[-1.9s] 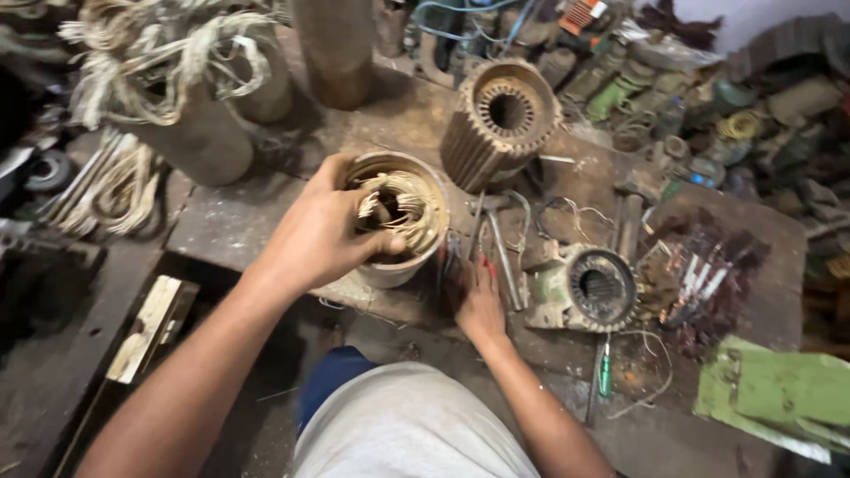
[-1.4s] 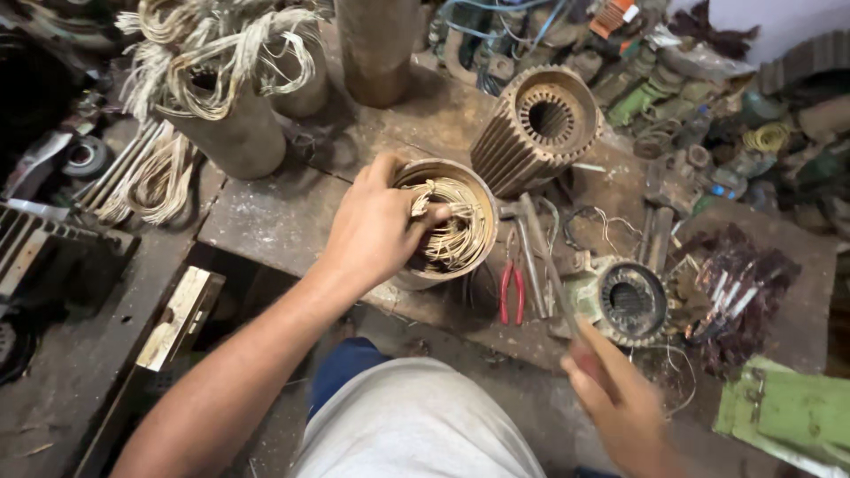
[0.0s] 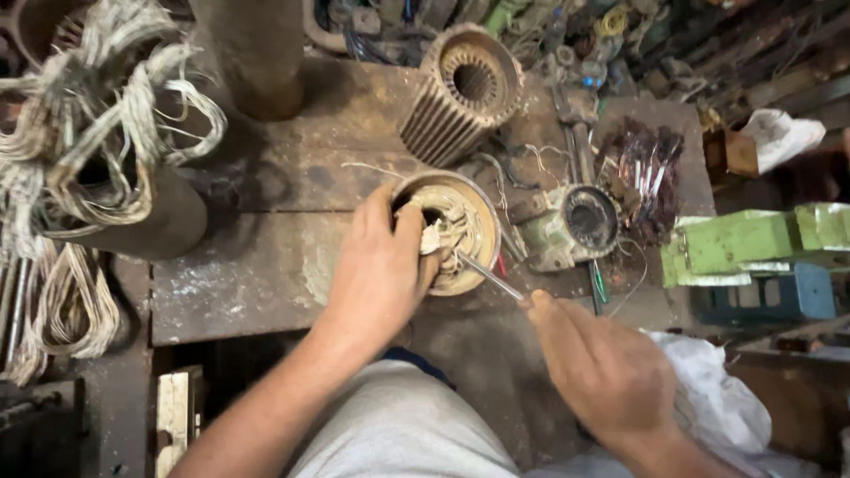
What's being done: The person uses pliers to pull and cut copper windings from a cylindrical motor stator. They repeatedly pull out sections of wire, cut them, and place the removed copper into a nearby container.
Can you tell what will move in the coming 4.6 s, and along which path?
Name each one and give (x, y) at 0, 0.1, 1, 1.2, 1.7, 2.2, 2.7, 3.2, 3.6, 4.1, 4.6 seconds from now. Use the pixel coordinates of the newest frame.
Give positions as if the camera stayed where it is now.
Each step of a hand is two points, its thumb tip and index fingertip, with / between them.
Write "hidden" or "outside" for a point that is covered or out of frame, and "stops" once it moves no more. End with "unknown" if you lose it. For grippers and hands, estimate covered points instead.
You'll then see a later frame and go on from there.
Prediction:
smooth cylindrical stator with pale windings: (438, 235) (436, 242) (430, 236) (432, 241) (425, 244) (444, 249) (430, 241) (426, 251) (420, 256) (399, 262) (386, 260)
large red-handled cutters with metal extensions: hidden hidden hidden hidden (454, 252) (498, 245) (567, 309) (531, 286) (494, 283) (477, 277) (498, 286)
red-handled screwdriver: (511, 292) (512, 291) (616, 190) (508, 242) (509, 206) stops
left hand: (439, 258)/(418, 212) (440, 260)/(419, 212) (454, 261)/(419, 230) (460, 262)/(420, 234) (443, 247)/(417, 232) (463, 275)/(443, 239) (492, 300)/(463, 280) (480, 296)/(417, 233) (473, 305)/(424, 253) (467, 317)/(401, 243) (569, 298)/(567, 241)
right hand: (539, 323)/(543, 295) (529, 316)/(538, 298) (652, 238)/(663, 202) (530, 275)/(541, 245) (439, 277)/(430, 248) (510, 255)/(506, 267) (597, 331)/(600, 300) (604, 299)/(580, 255) (530, 238)/(554, 226) (564, 277)/(518, 226) (603, 316)/(603, 296)

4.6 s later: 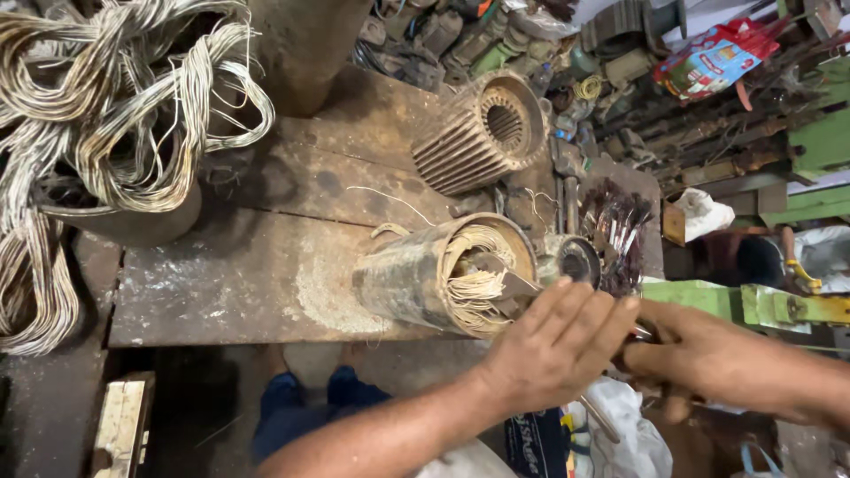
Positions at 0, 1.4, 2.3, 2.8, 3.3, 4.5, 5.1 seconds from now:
smooth cylindrical stator with pale windings: (442, 275) (465, 267) (480, 262) (470, 270) (487, 278) (493, 288) (478, 281)
large red-handled cutters with metal extensions: (551, 316) (556, 300) (635, 338) (635, 338) (635, 338) (628, 323) (588, 325)
left hand: (616, 336)/(635, 288) (500, 304)/(491, 221) (490, 254)/(484, 220) (489, 257)/(476, 215) (509, 290)/(487, 216) (508, 298)/(509, 238) (483, 299)/(487, 273)
right hand: (622, 353)/(614, 335) (564, 337)/(583, 299) (525, 271)/(555, 210) (498, 259)/(515, 192) (518, 262)/(519, 202) (630, 340)/(635, 315) (629, 318)/(617, 277)

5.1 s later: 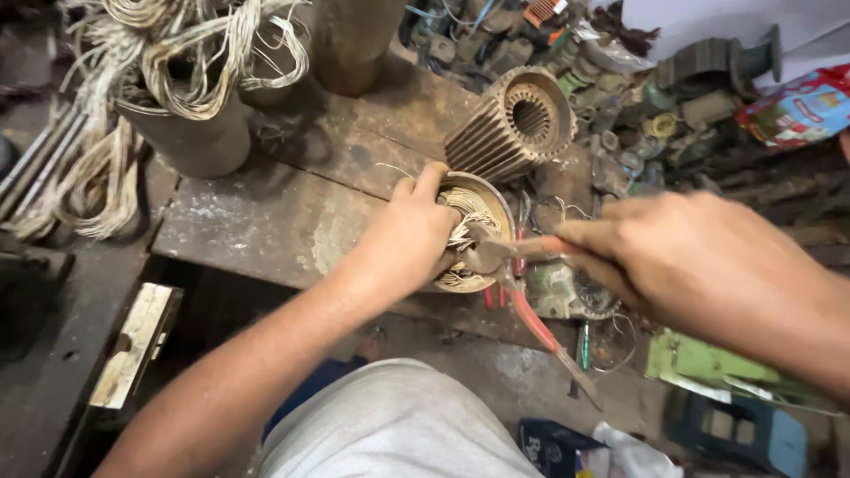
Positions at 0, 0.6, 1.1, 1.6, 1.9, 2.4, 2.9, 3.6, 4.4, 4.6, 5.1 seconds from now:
smooth cylindrical stator with pale windings: (445, 236) (417, 224) (404, 212) (404, 212) (404, 212) (458, 228) (470, 242) (462, 238) (467, 241) stops
large red-handled cutters with metal extensions: (526, 275) (492, 253) (518, 267) (529, 285) (505, 304) (543, 270) (530, 269) (552, 281) (552, 281) (557, 256) (529, 268)
left hand: (444, 252)/(452, 227) (433, 234)/(437, 221) (528, 277)/(555, 208) (554, 307)/(545, 292) (512, 294)/(539, 289) (463, 255)/(470, 149) (462, 230)/(465, 169) (470, 220)/(464, 173) (487, 269)/(487, 169) (481, 270)/(480, 176) (474, 267)/(481, 182)
right hand: (570, 271)/(571, 236) (531, 229)/(544, 209) (562, 283)/(574, 280) (550, 345)/(545, 377) (498, 363)/(513, 360) (583, 302)/(619, 288) (535, 264)/(545, 267) (489, 234)/(513, 176) (505, 285)/(514, 271) (499, 287)/(511, 267) (514, 260)/(519, 257)

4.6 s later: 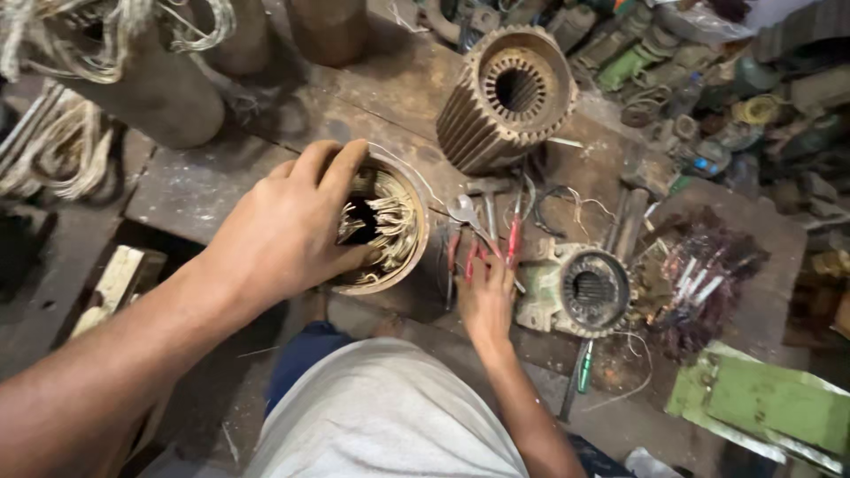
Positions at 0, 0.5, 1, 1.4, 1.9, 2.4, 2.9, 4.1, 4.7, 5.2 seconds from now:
smooth cylindrical stator with pale windings: (369, 226) (375, 225) (347, 220) (347, 220) (347, 220) (347, 220) (347, 220) (367, 217) (393, 214) (371, 213)
large red-handled cutters with metal extensions: (475, 246) (467, 258) (455, 377) (135, 294) outside (157, 197) (293, 288) (436, 302) hidden hidden
left hand: (364, 255)/(355, 139) (360, 251)/(360, 147) (252, 260)/(216, 169) (223, 300)/(216, 280) (218, 344)/(226, 318) (362, 293)/(360, 206) (418, 348)/(433, 270) (352, 250)/(348, 115) (377, 209)/(392, 131) (357, 222)/(345, 135)
right hand: (458, 278)/(472, 255) (489, 249)/(496, 245) (542, 366)/(549, 318) (480, 349)/(435, 266) (400, 164)/(350, 161) (446, 265)/(437, 213) (427, 362)/(448, 403) (458, 310)/(471, 305) (394, 266)/(468, 170) (380, 236)/(402, 129)

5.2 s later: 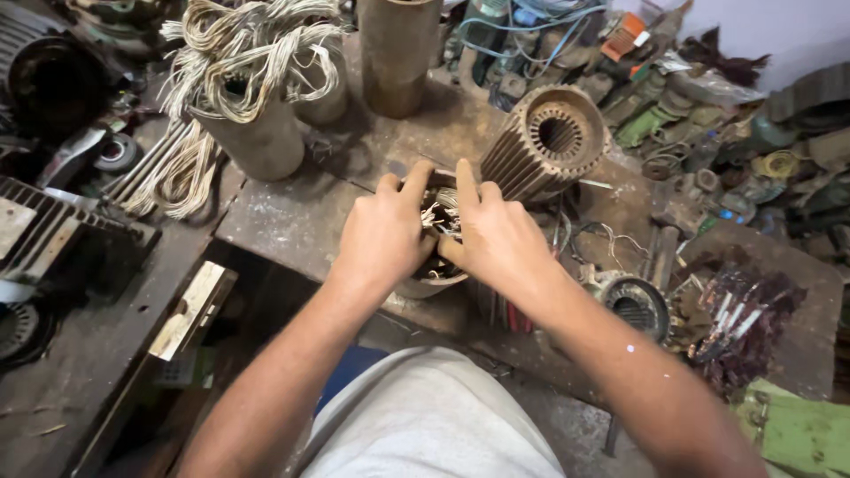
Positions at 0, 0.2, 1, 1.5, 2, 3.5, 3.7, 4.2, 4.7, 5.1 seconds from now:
smooth cylindrical stator with pale windings: (433, 236) (431, 236) (428, 242) (436, 246) (445, 236) (381, 227) stops
large red-handled cutters with metal extensions: hidden hidden (504, 280) (501, 266) (618, 301) (485, 239) (487, 240) (505, 266) (522, 289) (526, 290)
left hand: (429, 236)/(426, 165) (432, 243)/(424, 165) (459, 282)/(439, 266) (445, 271)/(434, 255) (460, 279)/(439, 267) (514, 354)/(531, 315) (535, 300)/(555, 267) (526, 355)/(554, 352) (481, 293)/(484, 255) (503, 282)/(500, 210)
right hand: (447, 249)/(469, 162) (449, 237)/(465, 161) (504, 312)/(507, 291) (497, 290)/(495, 271) (632, 349)/(652, 326) (430, 182)/(456, 171) (438, 183)/(470, 172) (494, 205)/(509, 209) (557, 276)/(539, 209) (518, 287)/(505, 195)

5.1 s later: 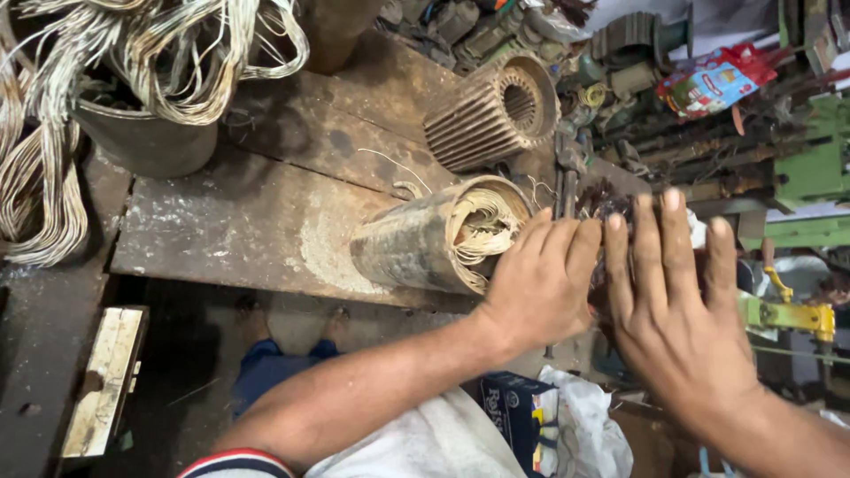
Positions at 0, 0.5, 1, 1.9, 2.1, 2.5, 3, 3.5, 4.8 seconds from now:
smooth cylindrical stator with pale windings: (445, 239) (441, 238) (435, 239) (459, 213) (427, 216) (432, 231) (408, 201) (450, 226) (468, 222)
large red-handled cutters with metal extensions: (584, 285) (598, 289) (605, 290) (520, 300) (507, 307) (523, 268) (548, 243) stops
small dark-handled nippers: (461, 243) (461, 243) (461, 243) (461, 243) (461, 243) (461, 243) (461, 243) (451, 255) (574, 310)
left hand: (586, 289)/(594, 225) (582, 271)/(591, 226) (576, 253)/(578, 219) (422, 268)/(453, 213) (406, 253)/(427, 208) (443, 283)/(444, 222) (509, 255)/(467, 249) (526, 297)/(508, 253) (517, 236)/(498, 167)
right hand: (625, 301)/(625, 220) (627, 258)/(640, 233) (621, 245)/(628, 204) (477, 329)/(471, 350) (472, 341)/(468, 356) (468, 295)/(472, 305) (456, 266)/(462, 247) (449, 268)/(450, 246) (571, 324)/(567, 310)

